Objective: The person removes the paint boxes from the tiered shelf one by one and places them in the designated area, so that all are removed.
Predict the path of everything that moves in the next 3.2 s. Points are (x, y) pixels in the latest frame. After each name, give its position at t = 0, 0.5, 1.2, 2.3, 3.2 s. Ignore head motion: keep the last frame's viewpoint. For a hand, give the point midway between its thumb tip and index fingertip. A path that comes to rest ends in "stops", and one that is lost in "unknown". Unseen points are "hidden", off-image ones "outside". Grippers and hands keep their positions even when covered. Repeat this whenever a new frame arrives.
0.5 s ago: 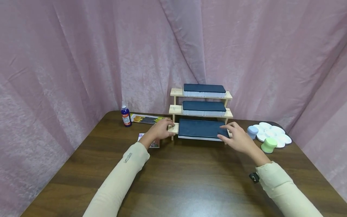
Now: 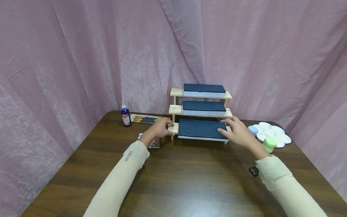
right hand: (217, 126) (218, 121) (223, 109) (220, 97) (215, 94)

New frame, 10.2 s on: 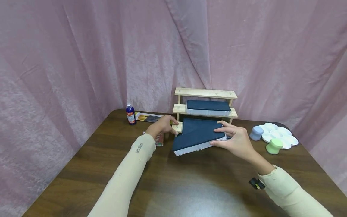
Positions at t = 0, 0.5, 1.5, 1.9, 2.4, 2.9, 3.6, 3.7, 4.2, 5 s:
narrow paint box with dark blue lid: (200, 139) (197, 145) (197, 150) (198, 152) (197, 153) (195, 154) (192, 154) stops
right hand: (210, 137) (207, 142) (208, 147) (211, 151) (210, 153) (209, 155) (205, 157) (205, 157) (206, 156) (215, 144)

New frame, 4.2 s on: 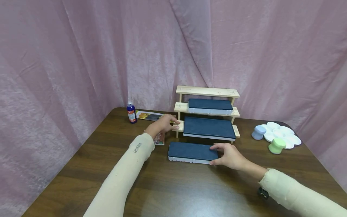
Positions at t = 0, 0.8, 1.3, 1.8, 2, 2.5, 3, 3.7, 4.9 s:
right hand: (208, 156) (216, 144) (217, 133) (219, 123) (221, 118) (221, 111) (219, 109) (220, 110) (223, 110)

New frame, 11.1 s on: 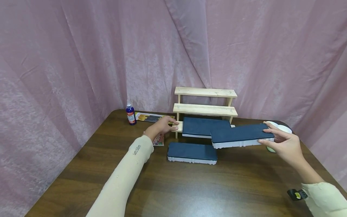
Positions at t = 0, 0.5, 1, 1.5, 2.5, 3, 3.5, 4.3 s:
narrow paint box with dark blue lid: (242, 136) (245, 139) (247, 143) (246, 147) (244, 151) (243, 156) stops
right hand: (260, 136) (263, 138) (264, 142) (262, 144) (260, 150) (259, 156) stops

